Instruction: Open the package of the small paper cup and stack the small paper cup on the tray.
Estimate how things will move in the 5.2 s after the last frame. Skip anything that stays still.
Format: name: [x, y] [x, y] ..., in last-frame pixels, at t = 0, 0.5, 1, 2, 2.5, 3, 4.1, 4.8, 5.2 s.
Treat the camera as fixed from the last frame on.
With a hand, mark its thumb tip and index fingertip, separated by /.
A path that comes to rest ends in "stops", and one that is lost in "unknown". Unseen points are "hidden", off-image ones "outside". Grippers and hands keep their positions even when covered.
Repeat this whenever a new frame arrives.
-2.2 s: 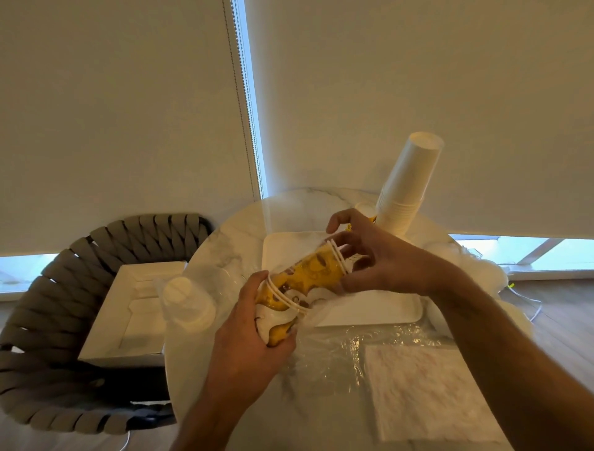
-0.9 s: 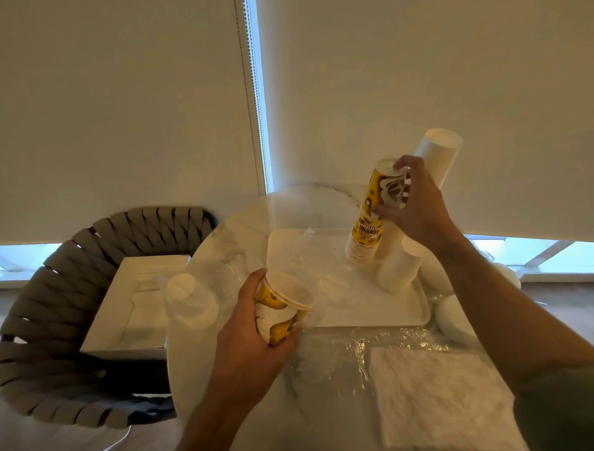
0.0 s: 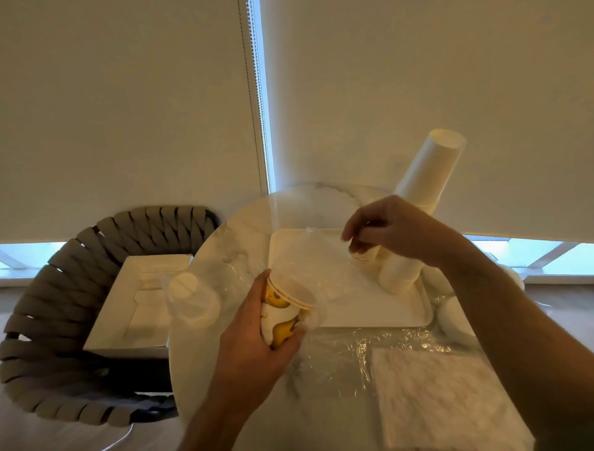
yellow patterned paper cup: [283, 311] [297, 318] [315, 301] [349, 284] [386, 190] [373, 222] stops
clear plastic sleeve: [316, 265] [320, 290] [327, 297] [310, 305] [311, 306] [310, 303] [271, 271] [308, 281] [312, 281]
left hand: [308, 330]/[278, 274] [320, 342]/[296, 280] [316, 340]/[294, 284] [310, 314]/[307, 294] [294, 318]/[288, 294] [294, 315]/[285, 291] [259, 266]/[239, 247] [254, 293]/[240, 253] [249, 301]/[253, 252]
right hand: [358, 237]/[346, 238] [320, 320]/[301, 295] [328, 283]/[320, 268] [361, 314]/[342, 269] [373, 205]/[393, 173] [380, 224]/[380, 204] [322, 288]/[321, 284] [374, 266]/[380, 271] [377, 276]/[372, 229]

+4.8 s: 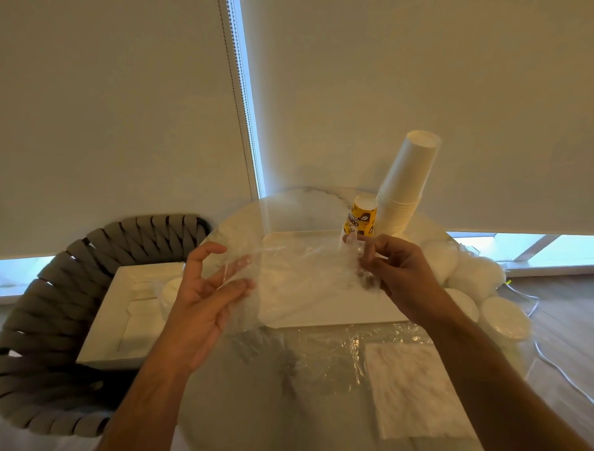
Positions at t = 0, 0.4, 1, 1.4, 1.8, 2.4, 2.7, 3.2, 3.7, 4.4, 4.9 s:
clear plastic sleeve: [297, 276] [301, 276] [305, 276] [302, 280] [306, 276] [311, 281] [310, 282] [319, 293] [368, 324] [435, 384] [432, 387]
left hand: [245, 289]/[231, 253] [240, 297]/[243, 251] [244, 298]/[243, 240] [246, 309]/[239, 235] [250, 335]/[250, 248] [253, 321]/[255, 250] [244, 310]/[241, 233] [241, 340]/[248, 245] [298, 376]/[304, 269] [401, 435]/[380, 340] [410, 435]/[381, 340]
right hand: [360, 260]/[364, 264] [363, 270]/[356, 225] [371, 288]/[362, 220] [373, 292]/[362, 232] [380, 302]/[371, 217] [384, 292]/[373, 231] [386, 309]/[379, 222] [399, 312]/[396, 246] [444, 369]/[449, 283] [496, 413]/[478, 343] [461, 390]/[450, 368]

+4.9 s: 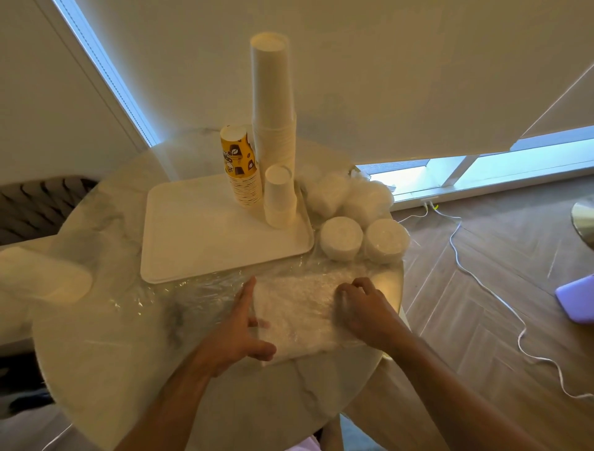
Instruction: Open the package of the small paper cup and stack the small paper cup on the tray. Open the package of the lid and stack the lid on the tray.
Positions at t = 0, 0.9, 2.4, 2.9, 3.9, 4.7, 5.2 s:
clear plastic sleeve: [317, 312] [321, 312] [319, 313] [303, 315] stops
stack of small white paper cups in a clear sleeve: [45, 275] [45, 275] [45, 275] [45, 275] [78, 259] [156, 254] [189, 259]
left hand: [277, 358]/[261, 277] [301, 333]/[305, 291] [280, 352]/[284, 291] [150, 283]/[153, 265] outside [102, 303]/[74, 203] [156, 290]/[105, 201]
right hand: [341, 309]/[338, 291] [338, 329]/[337, 284] [364, 308]/[338, 271] [239, 285]/[224, 270] [58, 255]/[74, 251] [76, 288]/[59, 245] [131, 274]/[117, 254]

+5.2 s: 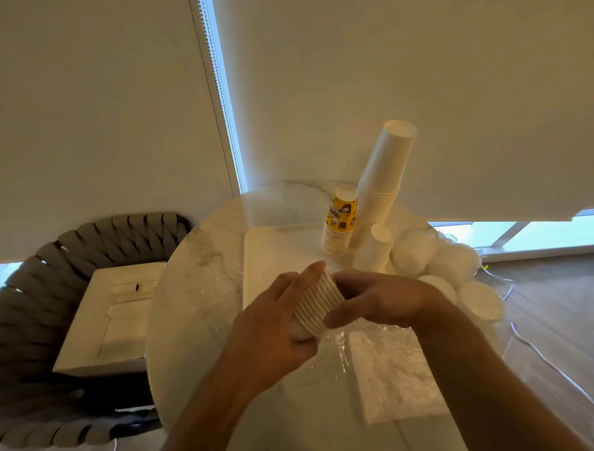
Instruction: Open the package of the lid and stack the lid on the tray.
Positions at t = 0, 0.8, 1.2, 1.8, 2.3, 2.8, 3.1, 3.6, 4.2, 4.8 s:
stack of small white paper cups in a clear sleeve: [316, 305] [317, 300] [319, 302] [329, 305] [328, 307] [329, 309] [325, 308] [314, 308] [305, 292] [302, 296]
small white paper cup: hidden hidden hidden hidden hidden hidden hidden [354, 275] [383, 280] [406, 208]
left hand: [329, 337]/[317, 258] [324, 331]/[316, 257] [325, 337]/[323, 262] [338, 345]/[333, 265] [335, 351]/[324, 269] [335, 349]/[328, 273] [335, 349]/[325, 271] [327, 342]/[316, 271] [325, 323]/[293, 253] [322, 327]/[291, 258]
right hand: [321, 321]/[302, 301] [337, 297]/[324, 259] [351, 268]/[346, 259] [352, 260]/[348, 247] [371, 275]/[357, 261] [363, 286]/[349, 266] [367, 308]/[341, 265] [354, 297]/[340, 262] [364, 325]/[347, 250] [376, 225]/[411, 192]

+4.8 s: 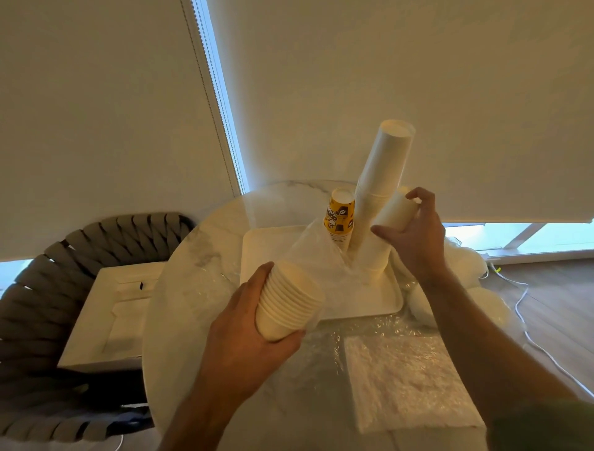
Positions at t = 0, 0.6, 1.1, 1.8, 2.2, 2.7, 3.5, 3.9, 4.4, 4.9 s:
stack of small white paper cups in a clear sleeve: [288, 302] [289, 302] [299, 309] [289, 316] [285, 309] [287, 304] [285, 307] [278, 309] [278, 310] [290, 312]
small white paper cup: [395, 214] [376, 245] [381, 241] [381, 241] [381, 241] [381, 241] [381, 241] [381, 241] hidden hidden
small white paper cup: hidden hidden hidden [313, 286] [331, 279] [351, 285] [403, 213] [387, 217] [380, 245] hidden
left hand: [306, 336]/[275, 264] [311, 336]/[279, 266] [319, 347]/[290, 279] [314, 347]/[288, 280] [307, 339]/[278, 272] [312, 332]/[277, 268] [311, 338]/[280, 278] [305, 338]/[274, 283] [305, 339]/[271, 280] [313, 344]/[280, 278]
right hand: [371, 229]/[407, 195] [373, 256]/[387, 228] [327, 277]/[314, 268] [325, 299]/[309, 263] [349, 305]/[336, 251] [353, 331]/[328, 251] [386, 217]/[408, 191] [380, 230]/[394, 189] [394, 249]/[375, 221] [336, 271]/[321, 271]

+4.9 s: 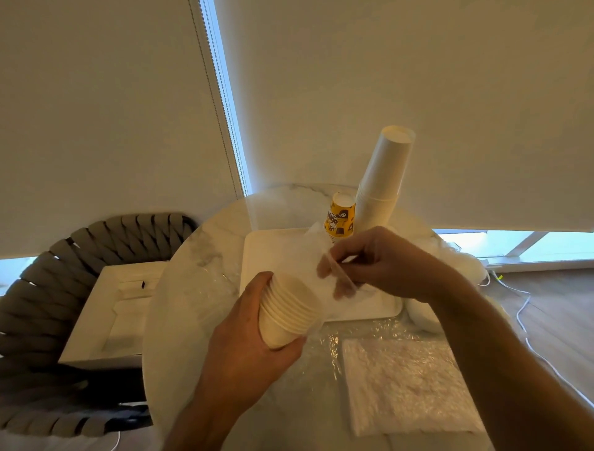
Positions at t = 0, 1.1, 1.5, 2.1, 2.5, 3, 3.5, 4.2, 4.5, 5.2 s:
stack of small white paper cups in a clear sleeve: [289, 311] [298, 318] [283, 314] [284, 306] [281, 305] [276, 307] [274, 308] [290, 311] [291, 315] [292, 318]
small white paper cup: hidden hidden [311, 284] [333, 278] [345, 279] [391, 220] [380, 243] [383, 243] stops
left hand: [311, 343]/[280, 277] [319, 352]/[290, 281] [312, 345]/[282, 276] [311, 334]/[271, 267] [311, 333]/[272, 267] [305, 336]/[270, 275] [304, 337]/[265, 275] [317, 341]/[289, 281] [317, 346]/[299, 289] [321, 356]/[294, 286]
right hand: [335, 272]/[321, 271] [313, 312]/[300, 281] [319, 305]/[311, 271] [330, 319]/[315, 261] [325, 309]/[328, 254] [384, 239]/[397, 193] [391, 249]/[376, 219] [334, 269]/[324, 254] [314, 323]/[297, 283] [307, 323]/[293, 281]

